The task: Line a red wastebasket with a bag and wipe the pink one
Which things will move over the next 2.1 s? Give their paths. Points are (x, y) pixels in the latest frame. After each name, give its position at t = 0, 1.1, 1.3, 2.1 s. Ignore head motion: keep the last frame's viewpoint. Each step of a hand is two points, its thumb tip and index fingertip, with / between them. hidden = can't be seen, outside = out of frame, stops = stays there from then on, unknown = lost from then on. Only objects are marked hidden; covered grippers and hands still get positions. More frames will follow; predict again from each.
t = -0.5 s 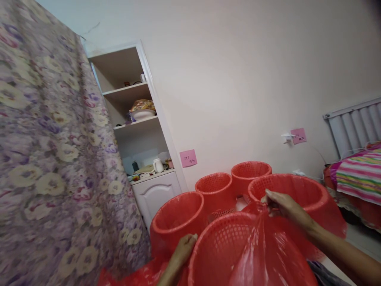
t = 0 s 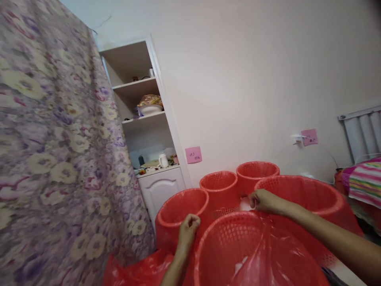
red plastic bag: (265, 253) (263, 282) outside outside
left hand: (200, 217)/(198, 223) (185, 230)/(193, 223) (181, 263)/(205, 249) outside
right hand: (258, 207)/(253, 207) (292, 190)/(283, 186) (295, 234)/(275, 218) unknown

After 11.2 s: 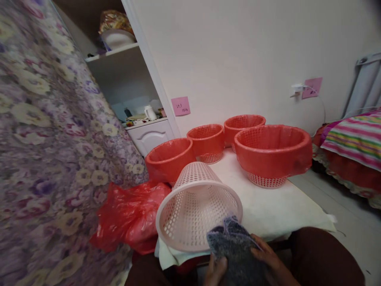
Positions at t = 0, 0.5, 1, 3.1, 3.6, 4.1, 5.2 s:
gray cloth with purple trim: (235, 254) (217, 263) (205, 270) (207, 274) (278, 282) outside (331, 278)
left hand: (221, 257)/(226, 246) (205, 260)/(208, 255) (195, 270)/(199, 264) unknown
right hand: (254, 250)/(244, 236) (232, 261)/(223, 245) (229, 253)/(214, 250) (261, 279)/(247, 253) unknown

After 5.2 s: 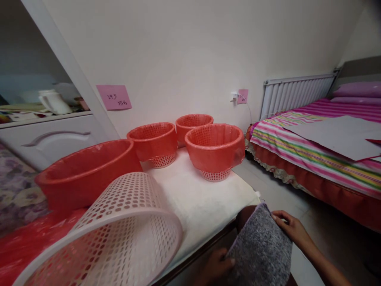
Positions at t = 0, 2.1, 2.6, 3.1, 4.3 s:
gray cloth with purple trim: (263, 250) (309, 263) (306, 266) (284, 267) (264, 253)
left hand: (237, 260)/(234, 264) (230, 235)/(231, 238) (235, 245)/(237, 241) (227, 242)/(226, 229) (264, 272)/(253, 241)

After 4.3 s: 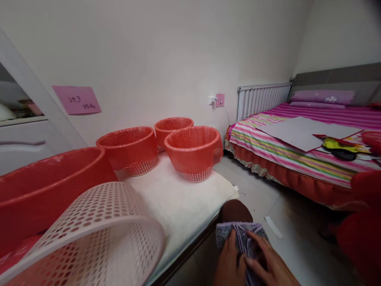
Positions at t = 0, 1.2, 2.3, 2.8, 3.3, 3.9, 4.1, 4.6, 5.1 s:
gray cloth with purple trim: (242, 242) (242, 250) (234, 244) (239, 243) (234, 244) (234, 242) (232, 244) (238, 246) (237, 244)
left hand: (243, 259)/(233, 234) (232, 264)/(223, 231) (228, 265)/(217, 236) (233, 263)/(219, 234) (237, 273)/(211, 234) (239, 277)/(214, 234) (239, 279)/(213, 234) (227, 261)/(222, 244) (230, 268)/(227, 245)
right hand: (254, 254)/(250, 232) (252, 252)/(257, 225) (245, 245)/(242, 221) (255, 243)/(257, 219) (243, 244)/(239, 225) (248, 238)/(242, 224) (239, 243)/(237, 222) (242, 245)/(231, 228) (236, 236)/(230, 226)

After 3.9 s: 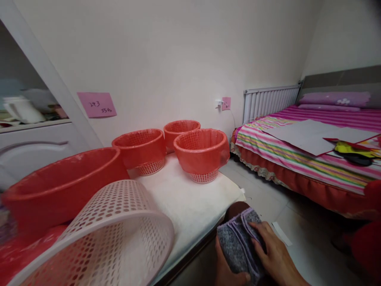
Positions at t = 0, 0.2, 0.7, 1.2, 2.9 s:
gray cloth with purple trim: (241, 242) (239, 244) (244, 246) (243, 244) (221, 242)
left hand: (246, 276)/(220, 234) (246, 278)/(220, 234) (234, 260)/(229, 244) (237, 267)/(233, 245) (218, 250)/(220, 242)
right hand: (255, 239)/(248, 225) (246, 243)/(243, 223) (248, 246)/(237, 228) (242, 237)/(236, 226) (233, 264)/(224, 242)

